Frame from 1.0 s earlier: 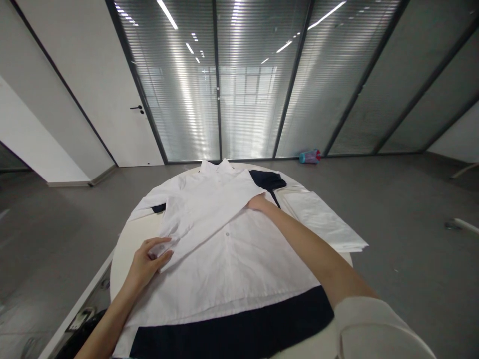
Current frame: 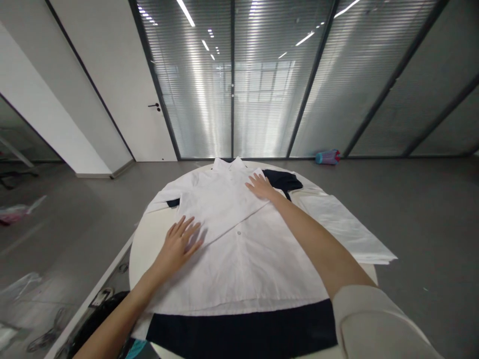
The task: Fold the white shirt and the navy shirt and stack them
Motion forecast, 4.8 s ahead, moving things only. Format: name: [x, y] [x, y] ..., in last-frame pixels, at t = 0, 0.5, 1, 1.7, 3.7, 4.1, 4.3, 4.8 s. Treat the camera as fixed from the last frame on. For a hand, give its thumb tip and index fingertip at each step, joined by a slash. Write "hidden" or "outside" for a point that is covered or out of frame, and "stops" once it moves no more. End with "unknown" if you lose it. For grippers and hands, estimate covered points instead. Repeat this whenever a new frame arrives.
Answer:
left hand: [199, 244]/[199, 227] [178, 262]/[189, 256] [186, 263]/[193, 258] [203, 239]/[208, 230] [152, 165]/[155, 160] [223, 207]/[232, 203] [214, 213]/[222, 210] [191, 205]/[189, 198]

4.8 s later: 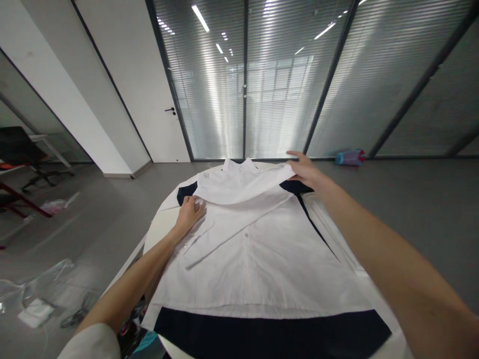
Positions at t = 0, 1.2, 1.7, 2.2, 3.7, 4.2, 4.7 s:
left hand: [200, 205]/[199, 198] [193, 198]/[196, 195] [204, 184]/[202, 185] [212, 180]/[207, 178] [240, 207]/[237, 194] [232, 168]/[229, 166] [232, 163]/[230, 162]

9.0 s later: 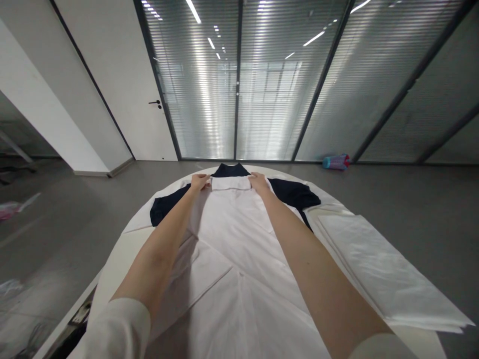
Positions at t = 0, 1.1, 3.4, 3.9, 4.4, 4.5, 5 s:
white button-up shirt: [234, 259] [233, 260] [245, 278] [236, 277] [227, 270] [227, 272] [215, 275]
left hand: [211, 177]/[208, 175] [218, 188]/[216, 177] outside outside outside outside outside

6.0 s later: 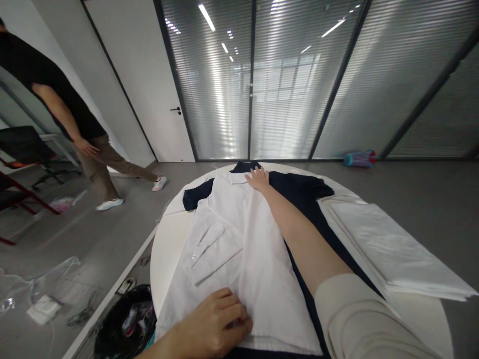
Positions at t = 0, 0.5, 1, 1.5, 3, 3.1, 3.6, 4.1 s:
white button-up shirt: [237, 249] [238, 248] [237, 248] [239, 246] [238, 244] [238, 245] [240, 246] [251, 247]
left hand: [248, 325]/[245, 331] [247, 323]/[250, 325] [248, 324]/[250, 327] [270, 322]/[263, 308] [187, 202]/[188, 208] [189, 202]/[190, 207] [203, 192]/[201, 192] [227, 178]/[223, 178]
right hand: [246, 175]/[251, 169] [250, 173]/[256, 172] [250, 170]/[252, 169] [255, 164]/[255, 165] [165, 313]/[159, 316] [162, 311]/[161, 311] [173, 301]/[188, 302] [232, 319]/[243, 325]

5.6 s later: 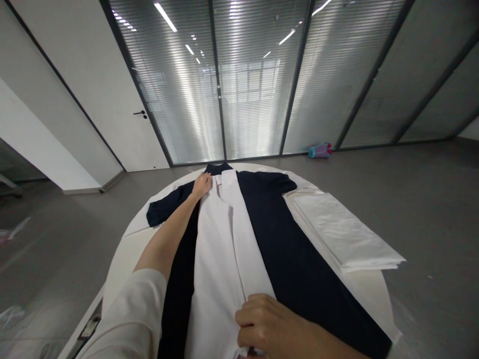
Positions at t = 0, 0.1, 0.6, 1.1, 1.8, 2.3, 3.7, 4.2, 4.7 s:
left hand: [210, 177]/[213, 176] [212, 178]/[214, 177] [212, 176]/[214, 175] [221, 188]/[221, 181] [224, 189]/[224, 181] [207, 175]/[203, 175] [223, 177]/[219, 172] [229, 179]/[229, 175] [254, 224]/[254, 212]
right hand: outside/[251, 353] [238, 358]/[250, 350] [237, 357]/[248, 348] outside/[252, 356] outside outside outside outside outside

